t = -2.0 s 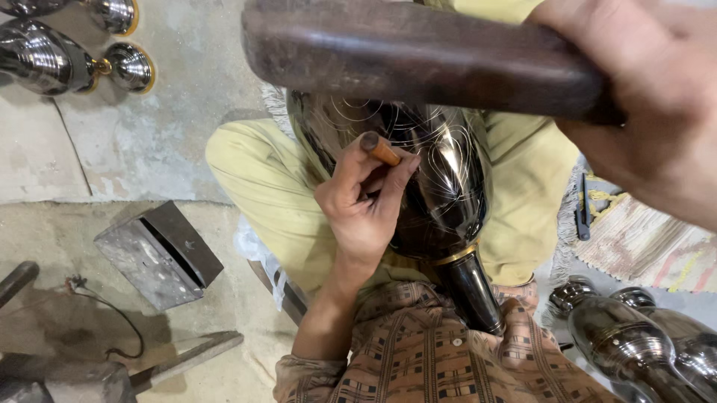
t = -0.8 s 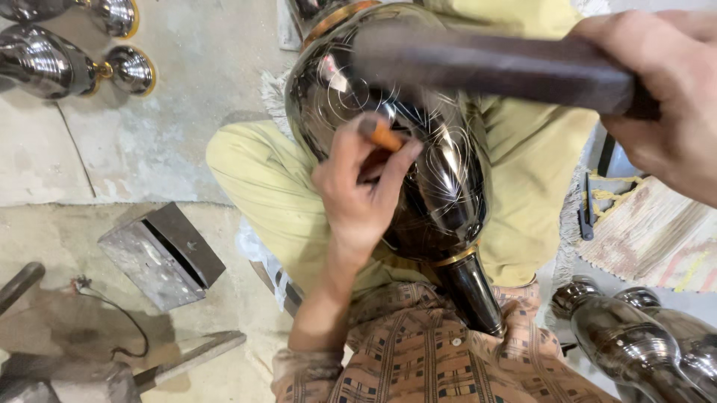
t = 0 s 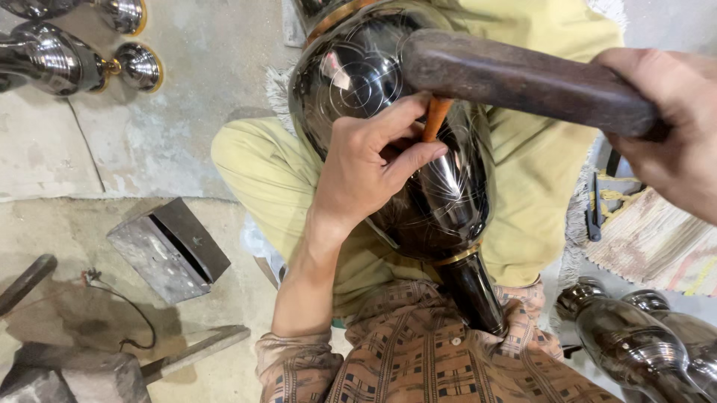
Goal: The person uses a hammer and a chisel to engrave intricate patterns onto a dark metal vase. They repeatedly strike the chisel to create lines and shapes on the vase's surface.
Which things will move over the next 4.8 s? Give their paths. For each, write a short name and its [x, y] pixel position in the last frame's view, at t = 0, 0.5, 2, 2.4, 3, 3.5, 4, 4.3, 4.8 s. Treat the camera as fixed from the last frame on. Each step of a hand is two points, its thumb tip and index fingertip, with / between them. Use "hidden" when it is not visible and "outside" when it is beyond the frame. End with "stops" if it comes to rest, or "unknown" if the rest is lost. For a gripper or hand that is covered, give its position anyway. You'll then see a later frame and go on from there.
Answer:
dark wooden mallet stick: [529, 84] [540, 100] [467, 103] [440, 140] [430, 121] [469, 101] [465, 74] [494, 82] [537, 118]
orange-handled chisel: [436, 116] [442, 122] [395, 154] [389, 179] [393, 166] [384, 149] [396, 147] [419, 133] [463, 143]
left hand: [443, 148]/[442, 97] [447, 156]/[448, 107] [422, 156]/[406, 148] [415, 169]/[394, 159] [421, 170]/[406, 162] [414, 149]/[391, 131] [423, 154]/[393, 122] [433, 155]/[418, 114] [457, 171]/[463, 145]
right hand: [606, 123]/[601, 89] [607, 154]/[607, 110] [561, 102]/[535, 61] [544, 118]/[496, 74] [534, 114]/[505, 65] [559, 103]/[531, 65] [563, 113]/[542, 59] [577, 113]/[559, 55] [598, 169]/[598, 123]

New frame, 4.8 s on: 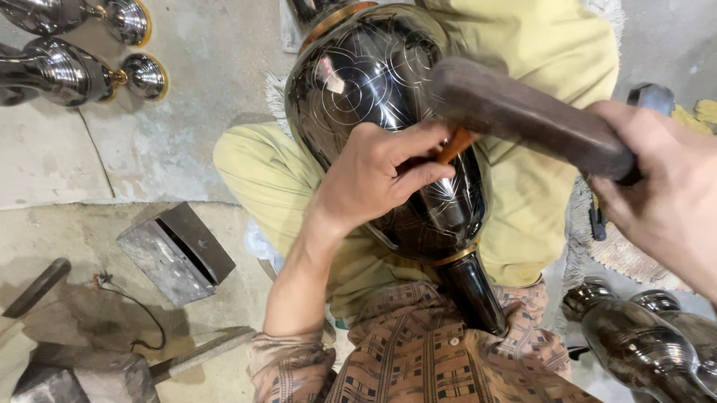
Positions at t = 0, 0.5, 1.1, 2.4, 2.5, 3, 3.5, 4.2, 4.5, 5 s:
dark wooden mallet stick: [532, 118] [567, 144] [509, 108] [548, 123] [599, 93] [555, 167] [538, 171] [556, 149] [544, 111] [443, 113]
orange-handled chisel: [456, 144] [479, 161] [395, 155] [456, 144] [469, 141] [495, 166] [500, 159] [476, 157] [439, 145] [390, 162]
left hand: [451, 173]/[457, 146] [457, 187]/[482, 151] [423, 166]/[392, 138] [461, 171]/[465, 129] [457, 176]/[465, 133] [472, 198]/[504, 160] [473, 187]/[511, 146] [465, 179]/[477, 158] [447, 166]/[442, 147] [416, 166]/[398, 157]
right hand: [595, 168]/[593, 121] [577, 183]/[603, 152] [569, 137]/[569, 102] [601, 176]/[599, 122] [590, 175]/[630, 128] [557, 219]/[581, 193] [552, 221]/[571, 185] [604, 188]/[601, 166] [589, 165]/[601, 116] [546, 111]/[524, 72]

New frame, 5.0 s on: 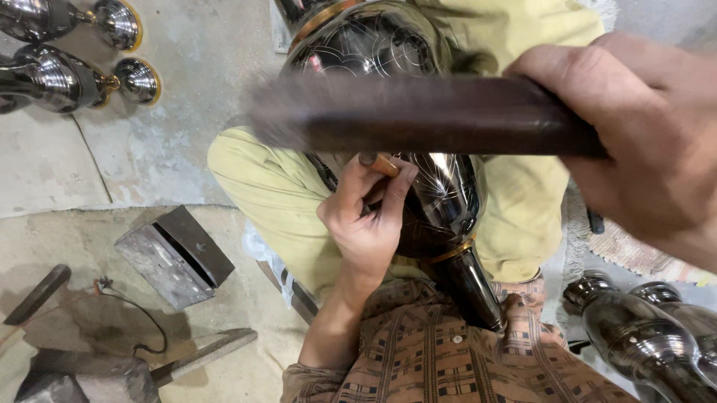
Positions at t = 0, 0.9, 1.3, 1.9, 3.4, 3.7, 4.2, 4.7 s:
dark wooden mallet stick: [431, 114] [467, 92] [407, 62] [476, 100] [556, 106] [597, 126] [532, 140] [579, 135]
orange-handled chisel: [382, 165] [374, 155] [378, 157] [391, 163] [469, 144] [488, 158] [487, 149] [489, 159]
left hand: [408, 167]/[390, 159] [404, 160]/[380, 139] [407, 164]/[389, 158] [418, 171]/[386, 143] [463, 174]/[468, 137] [479, 185]/[503, 138] [469, 181]/[493, 133] [473, 186]/[487, 155]
right hand: [536, 110]/[512, 70] [552, 96]/[536, 55] [523, 106]/[495, 45] [558, 108]/[536, 63] [565, 165]/[607, 123] [559, 176]/[605, 147] [538, 192]/[562, 154] [567, 175]/[603, 144]

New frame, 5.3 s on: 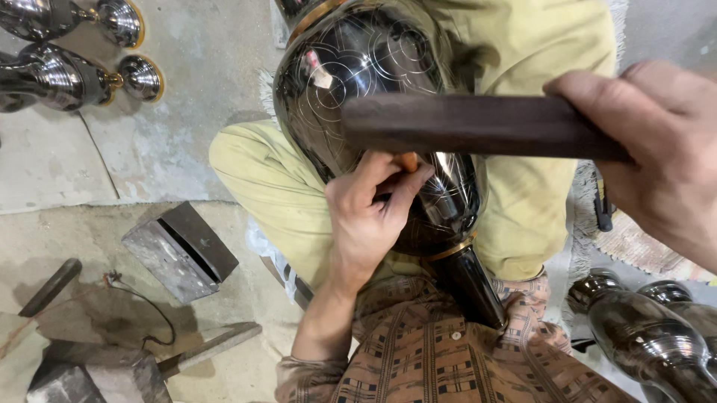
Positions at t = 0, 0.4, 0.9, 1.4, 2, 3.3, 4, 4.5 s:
dark wooden mallet stick: [487, 125] [488, 86] [451, 129] [436, 134] [453, 103] [432, 154] outside [569, 147]
orange-handled chisel: [408, 161] [374, 165] [383, 172] [383, 175] [383, 173] hidden [287, 195] [215, 213]
left hand: [428, 166]/[417, 145] [405, 164]/[378, 150] [407, 168]/[380, 146] [411, 171]/[390, 159] [412, 169]/[393, 160] [427, 179]/[405, 166] [322, 192]/[301, 188] [226, 208]/[225, 206]
right hand: [575, 123]/[559, 80] [577, 112]/[556, 63] [537, 112]/[501, 66] [531, 114]/[494, 55] [546, 106]/[525, 58] [537, 143]/[475, 91] [663, 77]/[711, 40] [549, 138]/[564, 125]

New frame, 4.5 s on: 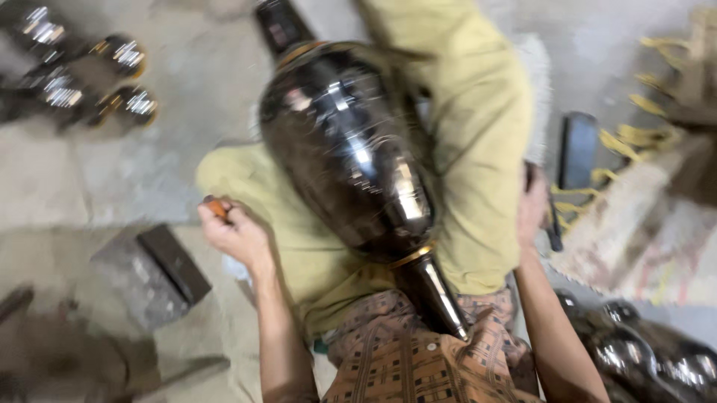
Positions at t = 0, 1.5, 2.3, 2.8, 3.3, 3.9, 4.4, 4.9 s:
dark wooden mallet stick: [530, 179] [462, 149] [489, 184] [504, 128] [490, 128] [509, 118] [542, 71] [418, 36]
orange-handled chisel: [217, 208] [281, 169] [293, 163] [374, 86] [404, 80] [408, 99] [389, 90] [337, 108]
large dark engraved metal vase: [351, 153] [364, 157] [376, 175] [363, 136] stops
left hand: [229, 205]/[228, 203] [315, 161]/[292, 165] [299, 162]/[294, 162] [391, 111]/[386, 86] [399, 115]/[406, 65] [400, 132]/[415, 86] [389, 120]/[390, 79] [361, 116]/[339, 99]
right hand: [515, 170]/[526, 162] [440, 220]/[460, 200] [471, 256]/[470, 233] [487, 199]/[502, 182] [499, 173]/[518, 145] [526, 159]/[543, 134] [552, 112]/[566, 85] [493, 54]/[458, 4]

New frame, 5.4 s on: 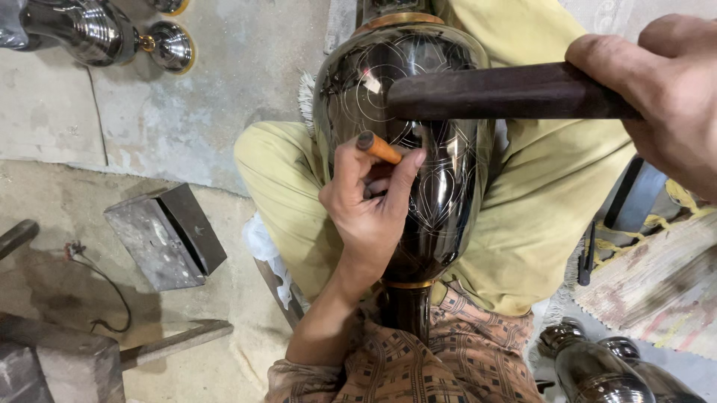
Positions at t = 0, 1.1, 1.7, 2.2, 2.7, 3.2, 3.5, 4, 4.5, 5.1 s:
dark wooden mallet stick: [521, 93] [605, 122] [569, 170] [566, 177] [569, 186] [579, 160] [521, 130] [493, 111] [534, 85] [557, 105]
orange-handled chisel: [381, 149] [476, 140] [498, 147] [504, 160] [501, 163] [385, 117] [374, 155] [378, 161] [414, 128] [446, 134]
left hand: [416, 153]/[388, 143] [462, 177]/[478, 140] [476, 190]/[507, 150] [474, 194]/[508, 155] [478, 197]/[512, 152] [411, 145]/[396, 107] [405, 162]/[371, 135] [405, 160]/[373, 140] [427, 150]/[412, 99] [450, 165]/[453, 126]
right hand: [604, 91]/[562, 40] [596, 185]/[623, 155] [556, 212]/[591, 196] [551, 221]/[585, 209] [563, 220]/[593, 211] [565, 214]/[601, 181] [578, 173]/[576, 121] [588, 96]/[559, 46] [601, 116]/[604, 67] [610, 156]/[604, 106]

